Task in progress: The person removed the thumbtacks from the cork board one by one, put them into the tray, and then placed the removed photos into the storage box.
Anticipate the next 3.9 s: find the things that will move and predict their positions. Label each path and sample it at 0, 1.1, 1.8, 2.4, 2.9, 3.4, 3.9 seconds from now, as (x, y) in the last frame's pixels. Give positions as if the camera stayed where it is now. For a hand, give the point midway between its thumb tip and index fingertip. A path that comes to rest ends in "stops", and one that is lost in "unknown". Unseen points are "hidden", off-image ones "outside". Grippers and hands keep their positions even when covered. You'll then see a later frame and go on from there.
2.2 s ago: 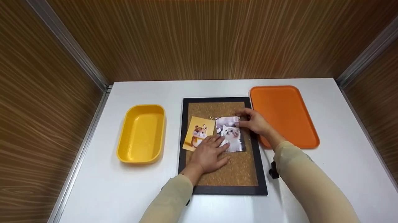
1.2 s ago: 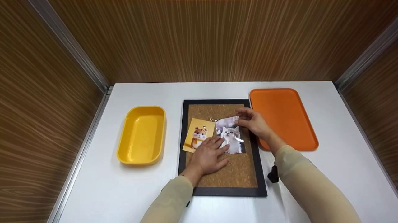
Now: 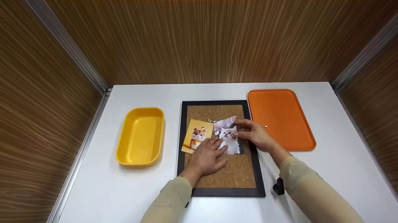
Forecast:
kitten photo: (228, 135) (227, 136) (228, 136) (229, 136) (231, 135) (241, 132) (245, 129)
right hand: (238, 127) (241, 137) (241, 137) (242, 136) (246, 136) (255, 133) (260, 130)

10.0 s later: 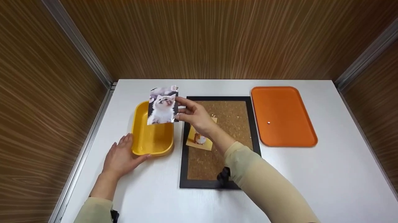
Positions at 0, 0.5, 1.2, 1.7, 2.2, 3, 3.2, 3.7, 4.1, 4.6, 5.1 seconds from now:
kitten photo: (163, 106) (160, 109) (153, 115) (150, 119) (150, 121) (149, 123) (149, 124) (147, 126) (146, 126) stops
right hand: (178, 106) (174, 109) (167, 114) (163, 117) (164, 119) (161, 121) (161, 121) (159, 123) (158, 124) (157, 125) (157, 127)

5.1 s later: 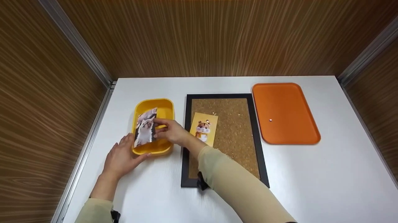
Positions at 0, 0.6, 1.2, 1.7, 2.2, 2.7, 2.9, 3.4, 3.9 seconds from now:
left hand: (145, 142) (144, 142) (144, 142) (144, 142) (144, 142) (143, 141) (143, 141) (148, 135) (187, 131)
right hand: (157, 126) (156, 125) (159, 123) (161, 119) (170, 113) (188, 108) (196, 107) (212, 107) (223, 106)

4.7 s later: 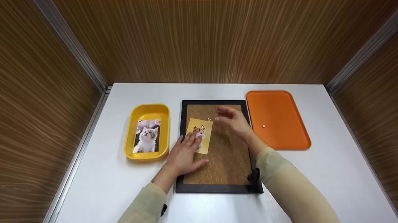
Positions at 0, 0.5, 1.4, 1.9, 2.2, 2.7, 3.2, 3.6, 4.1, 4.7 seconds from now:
right hand: (221, 111) (217, 113) (210, 117) (206, 120) (205, 122) (204, 124) stops

